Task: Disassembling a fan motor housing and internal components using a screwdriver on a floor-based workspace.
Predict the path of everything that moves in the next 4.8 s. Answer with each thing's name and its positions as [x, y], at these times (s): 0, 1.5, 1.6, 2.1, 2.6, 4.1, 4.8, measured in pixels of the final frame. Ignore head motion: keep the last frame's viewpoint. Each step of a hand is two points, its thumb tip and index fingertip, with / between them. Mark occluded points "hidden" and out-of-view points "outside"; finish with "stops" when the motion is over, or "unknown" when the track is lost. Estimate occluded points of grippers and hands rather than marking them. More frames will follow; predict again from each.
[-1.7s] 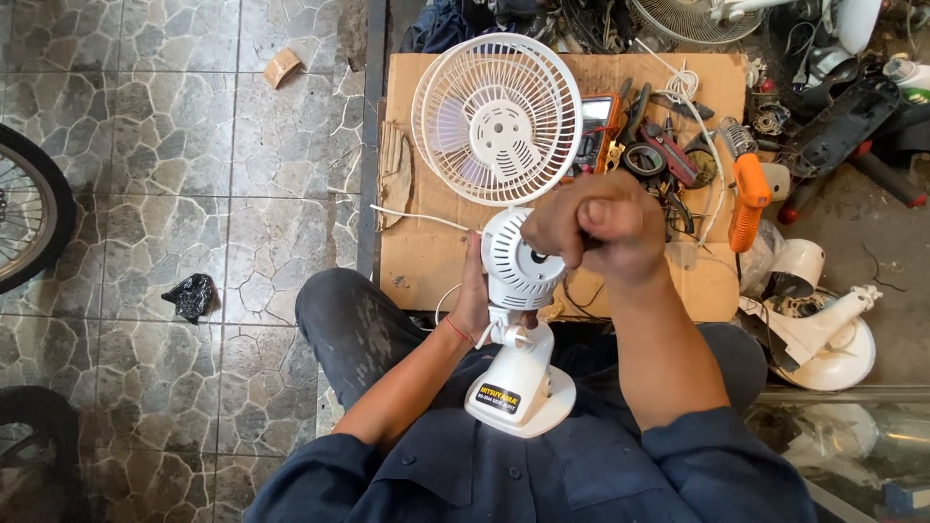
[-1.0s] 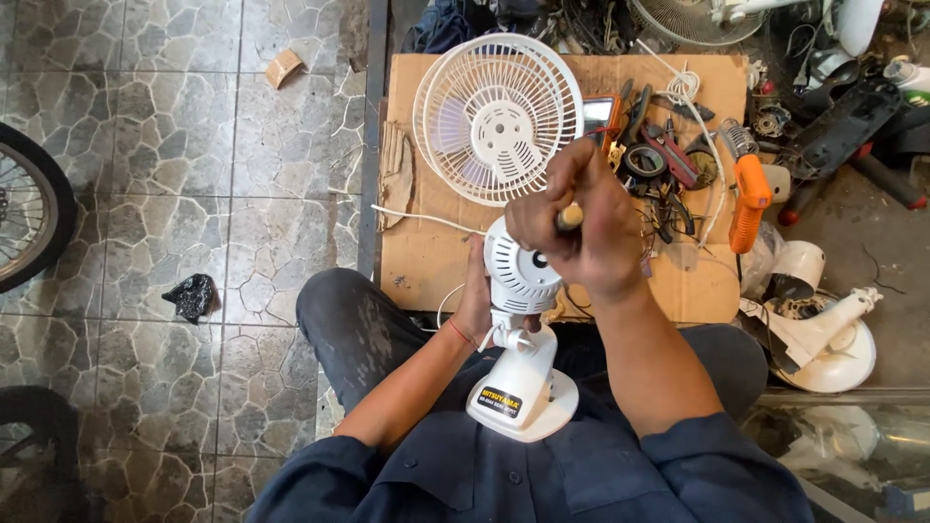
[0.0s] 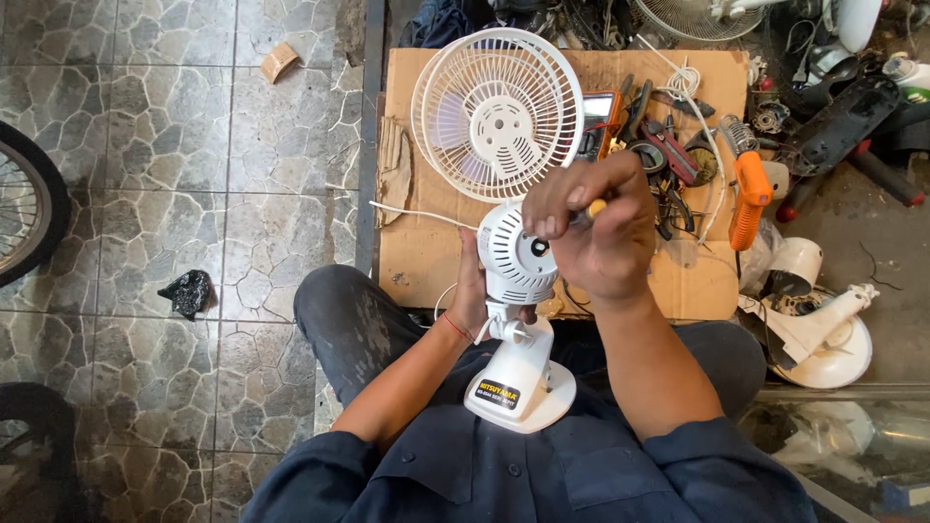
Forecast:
white clip fan body with motor: [516, 323] [512, 326] [512, 326] [511, 326] [501, 295] [475, 276] [477, 264]
screwdriver with yellow-capped dark handle: [587, 214] [590, 217] [594, 212] [609, 213] hidden hidden hidden
white vented motor cover: [517, 253] [518, 255] [518, 255] [518, 253] [497, 219] [551, 220] [550, 216]
left hand: [454, 230]/[531, 238] [448, 226]/[538, 252] [449, 226]/[539, 252] [452, 228]/[530, 241] [418, 223]/[506, 223] [400, 221]/[475, 219] [418, 221]/[468, 200]
right hand: [637, 207]/[583, 205] [656, 191]/[581, 201] [661, 189]/[587, 199] [691, 189]/[601, 213] [484, 264]/[525, 173] [539, 248]/[566, 186] [538, 247]/[566, 182]

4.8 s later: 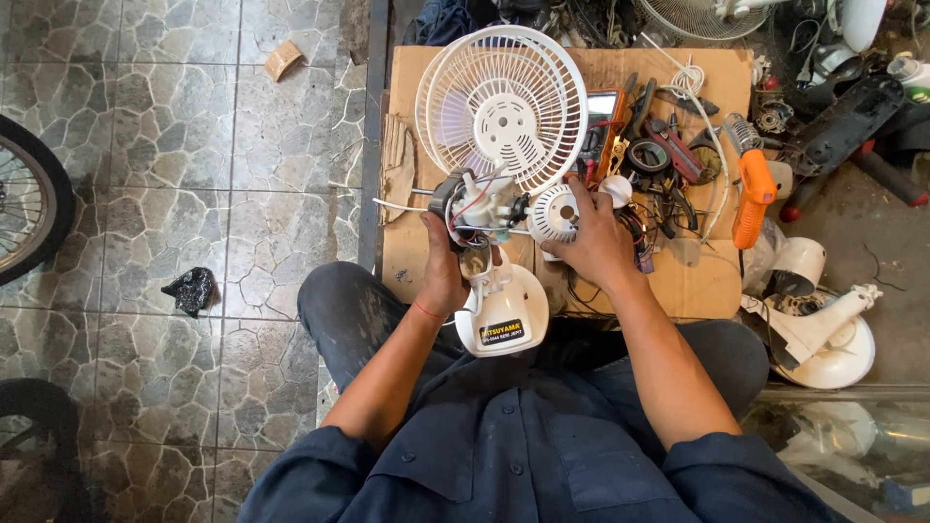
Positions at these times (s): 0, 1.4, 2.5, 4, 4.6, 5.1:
white clip fan body with motor: [482, 263] [487, 283] [496, 292] [497, 292] [503, 296] [504, 299]
screwdriver with yellow-capped dark handle: hidden [579, 215] [590, 202] [583, 208] [592, 190] [591, 187]
white vented motor cover: [555, 215] [557, 218] [552, 239] stops
left hand: [423, 219]/[473, 199] [409, 205]/[507, 214] [428, 204]/[519, 228] [442, 199]/[522, 239] [464, 218]/[526, 233] [472, 217]/[530, 249]
right hand: [543, 246]/[572, 181] [546, 221]/[569, 175] [550, 193]/[545, 184] [542, 209]/[547, 205] [555, 179]/[558, 187] [556, 175]/[556, 184]

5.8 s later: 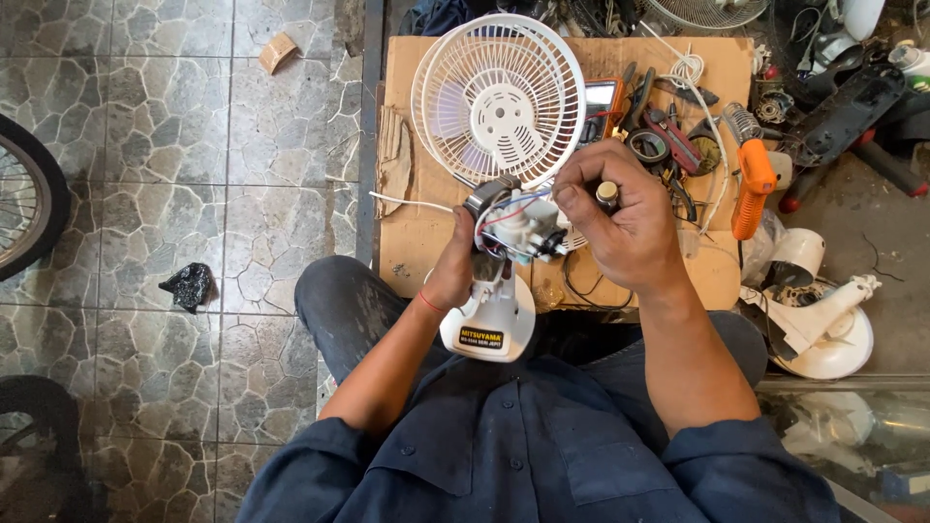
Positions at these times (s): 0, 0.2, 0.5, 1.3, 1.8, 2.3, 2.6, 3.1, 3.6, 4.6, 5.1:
white clip fan body with motor: [493, 272] [493, 273] [498, 291] [492, 297] stops
screwdriver with yellow-capped dark handle: [606, 196] [593, 201] [574, 193] [563, 190] [564, 189] [561, 206] [565, 203] [569, 191] [581, 182] [574, 212] [568, 225]
left hand: [453, 203]/[511, 219] [444, 198]/[507, 208] [448, 197]/[524, 227] [453, 194]/[534, 244] [457, 197]/[533, 239] [458, 198]/[534, 247] [460, 193]/[534, 247] [461, 193]/[535, 248] [469, 196]/[541, 247] [471, 205]/[539, 243] [466, 202]/[535, 253]
right hand: [558, 190]/[557, 195] [549, 196]/[547, 200] [535, 192]/[536, 195] [526, 187]/[529, 190] [529, 189]/[532, 192] [525, 204]/[529, 207] [534, 200]/[535, 207] [538, 186]/[537, 192] [551, 195]/[542, 182] [544, 225]/[533, 218] [549, 228]/[520, 232]

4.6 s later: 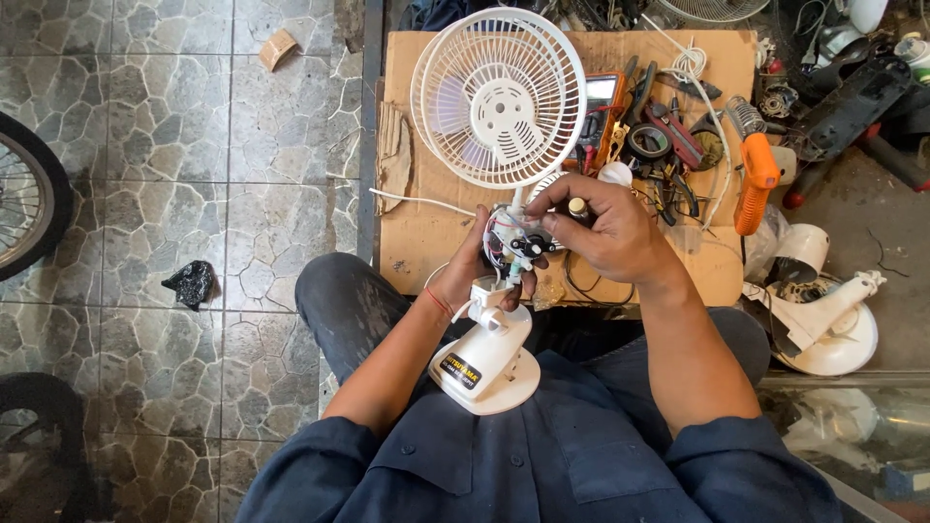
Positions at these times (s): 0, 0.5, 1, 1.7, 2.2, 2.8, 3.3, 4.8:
white clip fan body with motor: [491, 299] [491, 298] [490, 297] [492, 298] [491, 297] [491, 295] [492, 294] [496, 240]
screwdriver with yellow-capped dark handle: [577, 209] [571, 222] [567, 211] [561, 196] [553, 199] [554, 199] [566, 213] [594, 219]
left hand: [472, 202]/[542, 240] [467, 199]/[537, 251] [476, 203]/[540, 248] [481, 204]/[543, 257] [483, 208]/[549, 268] [484, 209]/[547, 263] [489, 210]/[547, 268] [500, 254]/[500, 209]
right hand: [546, 222]/[536, 215] [551, 225]/[522, 229] [544, 221]/[520, 225] [531, 211]/[515, 208] [526, 212]/[504, 208] [524, 211]/[505, 201] [541, 258]/[519, 193] [527, 251]/[549, 179]

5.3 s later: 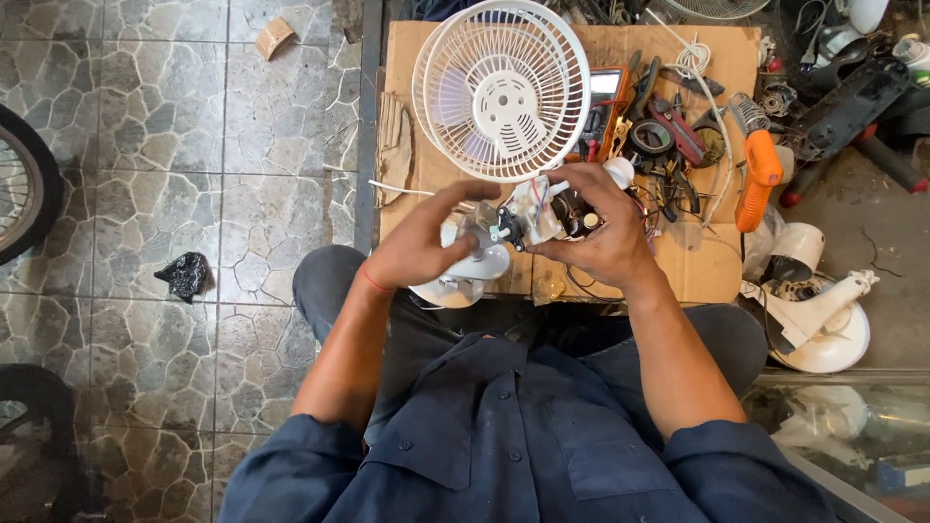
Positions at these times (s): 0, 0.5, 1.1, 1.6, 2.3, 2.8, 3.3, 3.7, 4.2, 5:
white clip fan body with motor: [494, 240] [497, 245] [497, 244] [500, 240] [491, 254] stops
screwdriver with yellow-capped dark handle: [589, 221] [582, 226] [579, 227] [577, 226] [574, 237] [568, 242] [574, 240] [573, 237] stops
left hand: [475, 240]/[496, 192] [514, 205]/[545, 185] [503, 198]/[527, 189] [516, 248]/[518, 205] [475, 204]/[477, 205] [439, 185]/[441, 187] [421, 187]/[427, 192] [443, 208]/[438, 213] [452, 219]/[511, 223] [470, 218]/[476, 202]
right hand: [522, 251]/[545, 175] [525, 255]/[540, 183] [521, 254]/[534, 184] [518, 253]/[531, 182] [517, 263]/[526, 195] stops

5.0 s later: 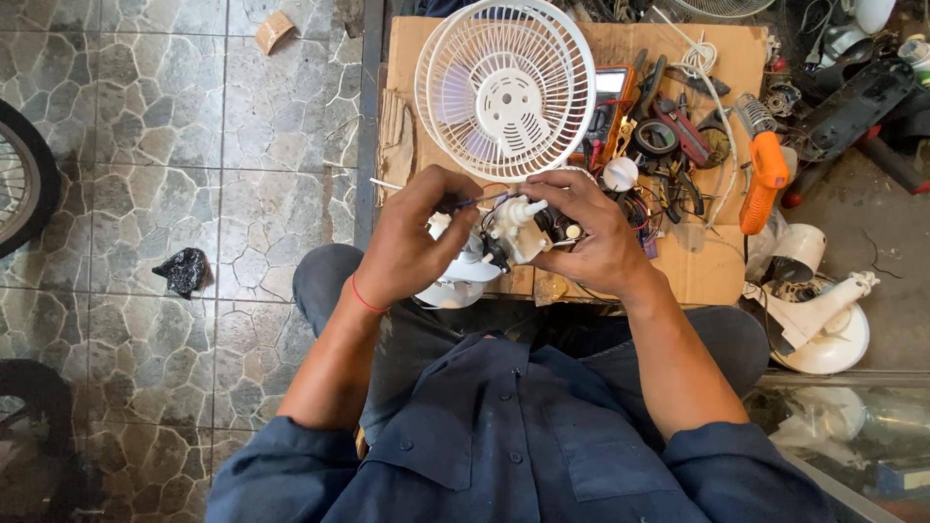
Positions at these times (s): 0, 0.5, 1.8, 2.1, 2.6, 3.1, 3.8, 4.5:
left hand: [473, 213]/[480, 197] [468, 224]/[466, 210] [462, 218]/[470, 216] [459, 236]/[474, 229] [461, 243]/[472, 234] [463, 229]/[471, 223] [454, 206]/[468, 196] [458, 188]/[475, 178]
right hand: [514, 258]/[524, 190] [513, 258]/[523, 193] [510, 263]/[517, 198] stops

